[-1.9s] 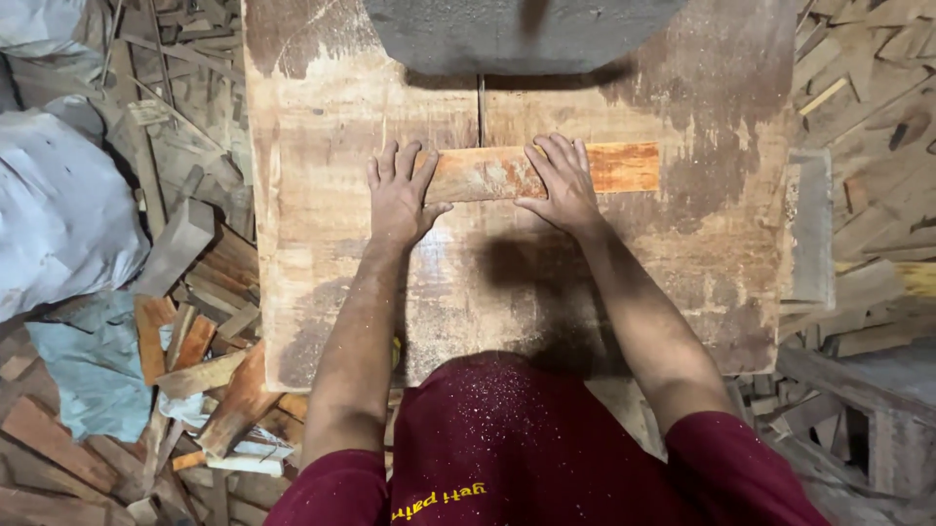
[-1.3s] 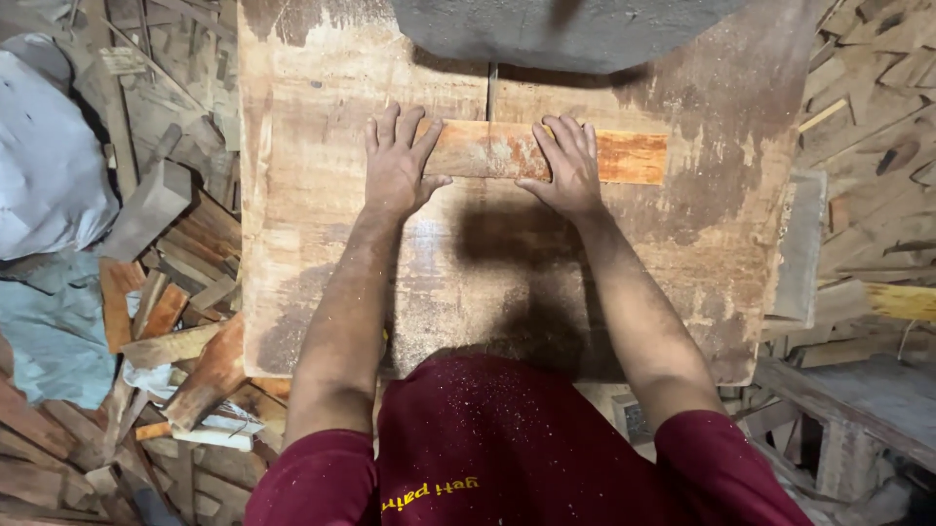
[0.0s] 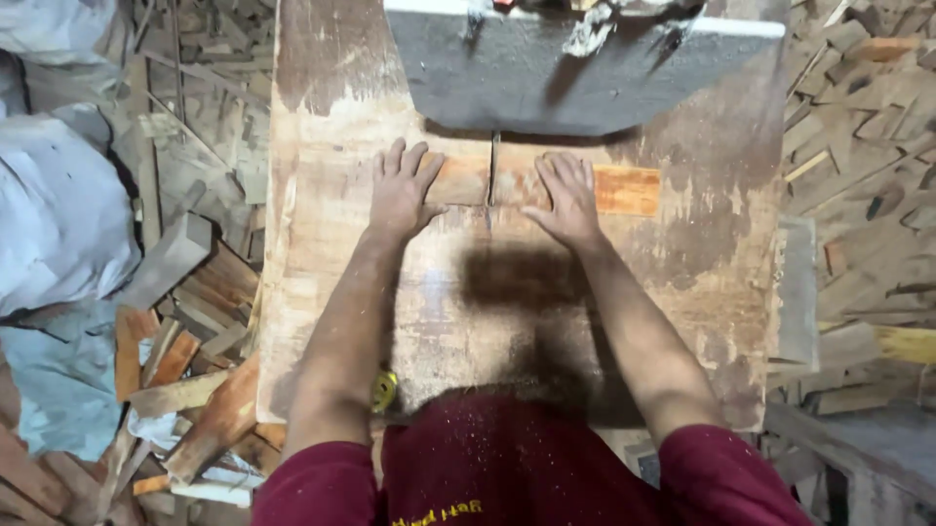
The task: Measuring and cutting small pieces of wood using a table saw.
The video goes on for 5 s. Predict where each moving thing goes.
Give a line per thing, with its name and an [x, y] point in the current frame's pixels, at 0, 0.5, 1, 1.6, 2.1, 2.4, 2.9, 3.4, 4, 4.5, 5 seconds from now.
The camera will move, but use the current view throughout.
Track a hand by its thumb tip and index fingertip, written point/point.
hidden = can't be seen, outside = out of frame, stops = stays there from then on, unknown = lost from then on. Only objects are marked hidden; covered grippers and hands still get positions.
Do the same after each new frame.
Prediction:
orange plank with a worn gray end: [570, 186] [565, 216] [564, 208] [561, 192] [561, 173] [562, 163] [562, 255] [575, 335] stops
tan wood offcut: [439, 180] [398, 234] [385, 233] [385, 233] [385, 233] [385, 233] [385, 233] [486, 246] [497, 190] [469, 124] [453, 235]
small orange-tan wood piece: hidden hidden hidden hidden hidden hidden hidden hidden hidden [530, 129] [530, 219]
left hand: [444, 213]/[439, 155] [457, 259]/[450, 242] [546, 282]/[535, 227] [539, 263]/[530, 207] [536, 244]/[531, 188] [539, 234]/[529, 175] [419, 280]/[408, 249] [467, 270]/[461, 232] [471, 219]/[467, 181] [472, 157]/[470, 116] [467, 269]/[447, 226]
right hand: [521, 211]/[540, 160] [515, 243]/[529, 191] [535, 218]/[526, 185] [536, 205]/[523, 167] [532, 185]/[523, 147] [530, 168]/[525, 132] [507, 285]/[522, 235] [519, 294]/[544, 252] [523, 219]/[537, 184] [527, 159]/[543, 122] [535, 243]/[550, 216]

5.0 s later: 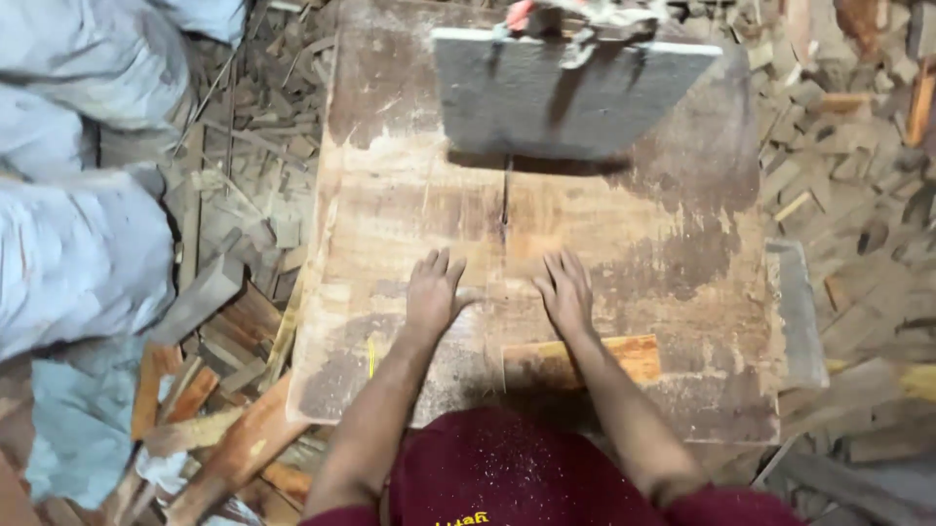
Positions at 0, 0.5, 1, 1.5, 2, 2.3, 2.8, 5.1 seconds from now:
tan wood offcut: [468, 266] [488, 308] [452, 352] [482, 524] hidden hidden hidden hidden
small orange-tan wood piece: [532, 260] [521, 285] [515, 405] outside hidden hidden hidden hidden
left hand: [478, 297]/[463, 259] [483, 307]/[460, 287] [473, 377]/[441, 351] outside/[483, 519] outside/[507, 507] outside outside unknown
right hand: [537, 280]/[549, 257] [539, 282]/[532, 278] [499, 367]/[474, 352] outside [585, 302]/[569, 293] [606, 271]/[605, 247] [562, 309]/[582, 273] [402, 426]/[398, 423]

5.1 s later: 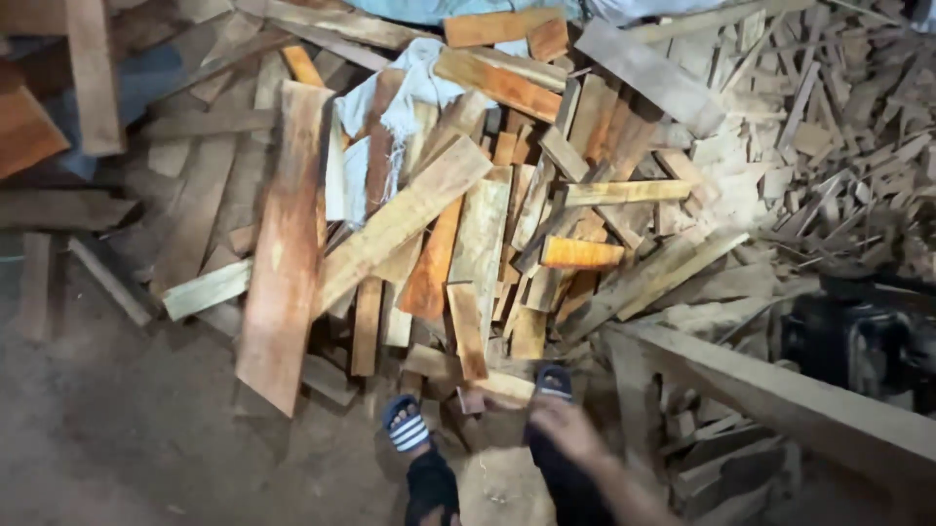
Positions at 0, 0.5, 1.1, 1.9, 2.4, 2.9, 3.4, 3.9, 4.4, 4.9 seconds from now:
yellow-orange rectangular plank: [497, 83] [497, 83] [558, 95] [591, 422] [370, 416] [375, 368] [393, 348] [393, 335] [446, 328] [415, 353]
pale gray-green plank: [480, 241] [480, 241] [480, 241] [480, 241] [480, 241] [480, 241] [476, 181] [424, 332] [492, 349] [444, 343]
short narrow tan slat: [467, 330] [467, 330] [467, 330] [467, 330] [467, 330] [369, 266] [340, 265] stops
right hand: [531, 421]/[525, 406] [548, 187]/[568, 142] [589, 190]/[595, 177] [576, 487]/[578, 478] [455, 439]/[452, 440] [404, 341]/[398, 340] [449, 233]/[469, 230] [431, 319]/[431, 312] [489, 320]/[492, 316] [462, 235]/[462, 237]

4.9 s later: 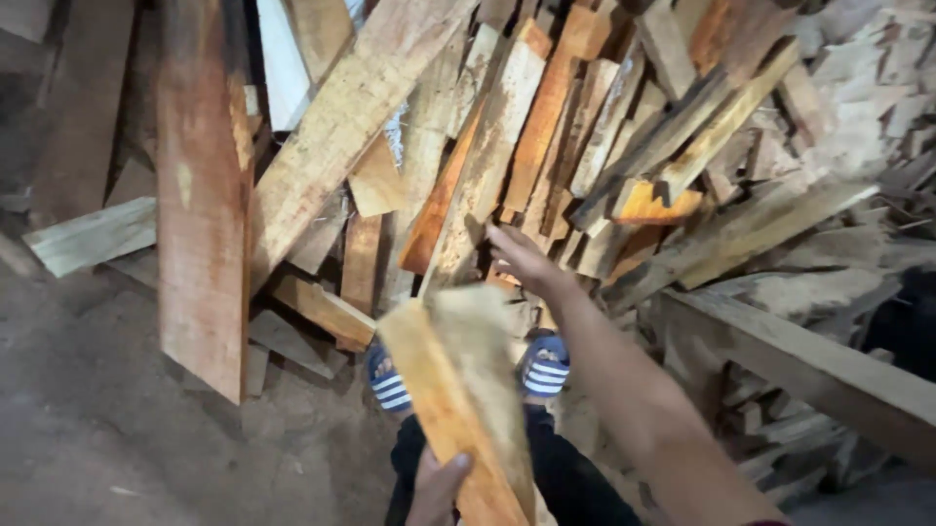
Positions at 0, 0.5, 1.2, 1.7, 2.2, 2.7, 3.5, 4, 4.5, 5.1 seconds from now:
yellow-orange rectangular plank: [446, 424] [391, 421] [396, 437] [361, 365] [397, 416] outside hidden outside outside outside
pale gray-green plank: [483, 380] [394, 372] [415, 393] [380, 300] [475, 405] hidden hidden outside outside outside
wide tapered orange board: [445, 178] [445, 178] [493, 165] [366, 119] [556, 379] outside outside stops
long pale plank with a red spot: [486, 164] [314, 140] [288, 115] [288, 115] [288, 115] hidden hidden hidden hidden hidden
left hand: [461, 454]/[465, 420] [407, 456]/[407, 425] [413, 468]/[412, 432] [381, 390]/[383, 364] unknown
right hand: [498, 224]/[495, 224] [440, 255]/[453, 250] [515, 258]/[514, 275] [420, 207]/[421, 218] [622, 455]/[613, 455] outside outside outside outside outside

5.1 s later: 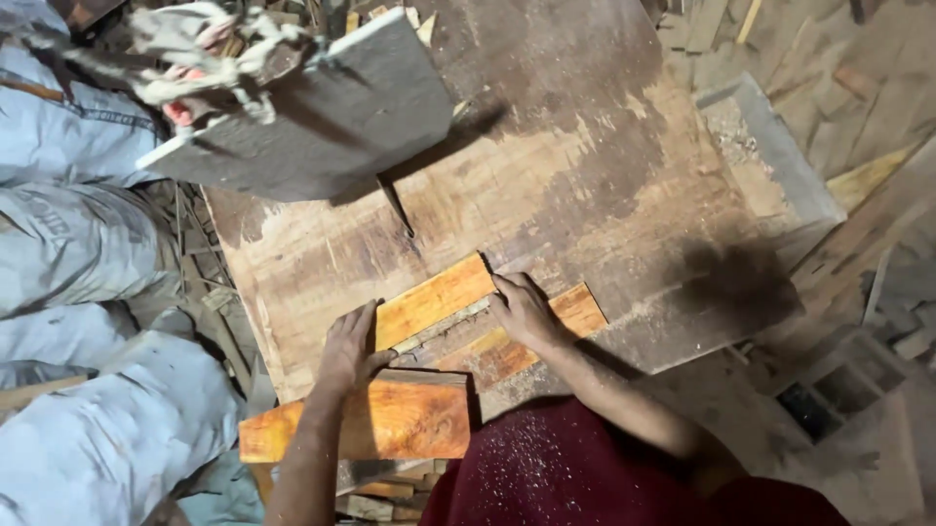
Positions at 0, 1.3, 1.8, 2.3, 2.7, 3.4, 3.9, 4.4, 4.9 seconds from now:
orange plank with a worn gray end: [524, 339] [524, 339] [524, 339] [524, 339] [524, 339] [499, 290] [420, 310] [427, 307] [427, 304]
yellow-orange rectangular plank: [429, 302] [438, 307] [438, 312] [435, 301] [434, 299] [405, 296] hidden hidden hidden
pale gray-green plank: [442, 323] [418, 293] [422, 296] [441, 321] [443, 321] [382, 340] hidden hidden hidden
left hand: [395, 358]/[373, 301] [421, 352]/[405, 314] [424, 349]/[395, 300] [420, 344]/[392, 293] [418, 340]/[392, 287] [367, 371]/[317, 325] [375, 370]/[342, 320] [381, 368]/[349, 316] [379, 365]/[351, 315]
right hand: [494, 295]/[493, 274] [499, 301]/[492, 280] [500, 304]/[498, 282] [499, 305]/[500, 279] [508, 311]/[508, 279] [495, 329]/[477, 272] [429, 316]/[396, 288] [430, 309]/[403, 286] [427, 308]/[404, 286]

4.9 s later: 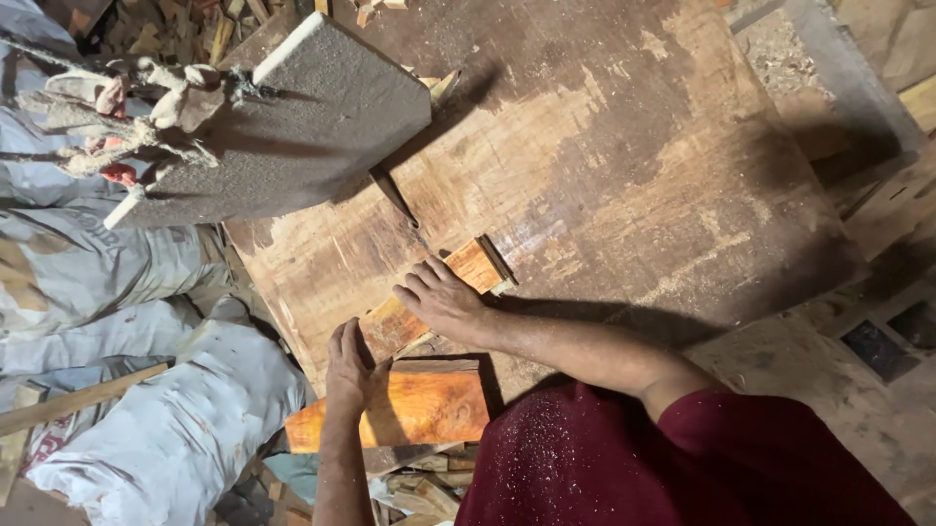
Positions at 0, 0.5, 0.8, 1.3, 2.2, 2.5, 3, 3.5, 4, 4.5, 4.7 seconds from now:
orange plank with a worn gray end: [427, 297] [428, 293] [429, 296] [423, 298] [490, 209] [481, 203] [469, 199] [466, 187] [457, 176] [453, 165] [452, 160]
yellow-orange rectangular plank: hidden hidden hidden [403, 284] [488, 208] [478, 204] [467, 199] [463, 188] [456, 177] [451, 165] [450, 161]
pale gray-green plank: hidden hidden hidden [436, 321] [499, 241] [491, 236] [480, 231] [474, 218] [465, 209] [459, 197] [459, 192]
left hand: [388, 363]/[352, 318] [389, 359]/[352, 314] [390, 360]/[353, 315] [390, 356]/[344, 318] [490, 233]/[458, 200] [484, 226]/[450, 195] [480, 225]/[440, 192] [482, 210]/[441, 177] [471, 197]/[433, 165] [462, 182]/[429, 152] [465, 179]/[428, 148]
right hand: [426, 302]/[400, 282] [423, 301]/[401, 279] [428, 315]/[397, 283] [434, 316]/[383, 298] [504, 248]/[461, 197] [499, 244]/[452, 195] [495, 236]/[444, 188] [486, 226]/[439, 176] [473, 220]/[433, 164] [476, 202]/[426, 158] [479, 195]/[427, 153]

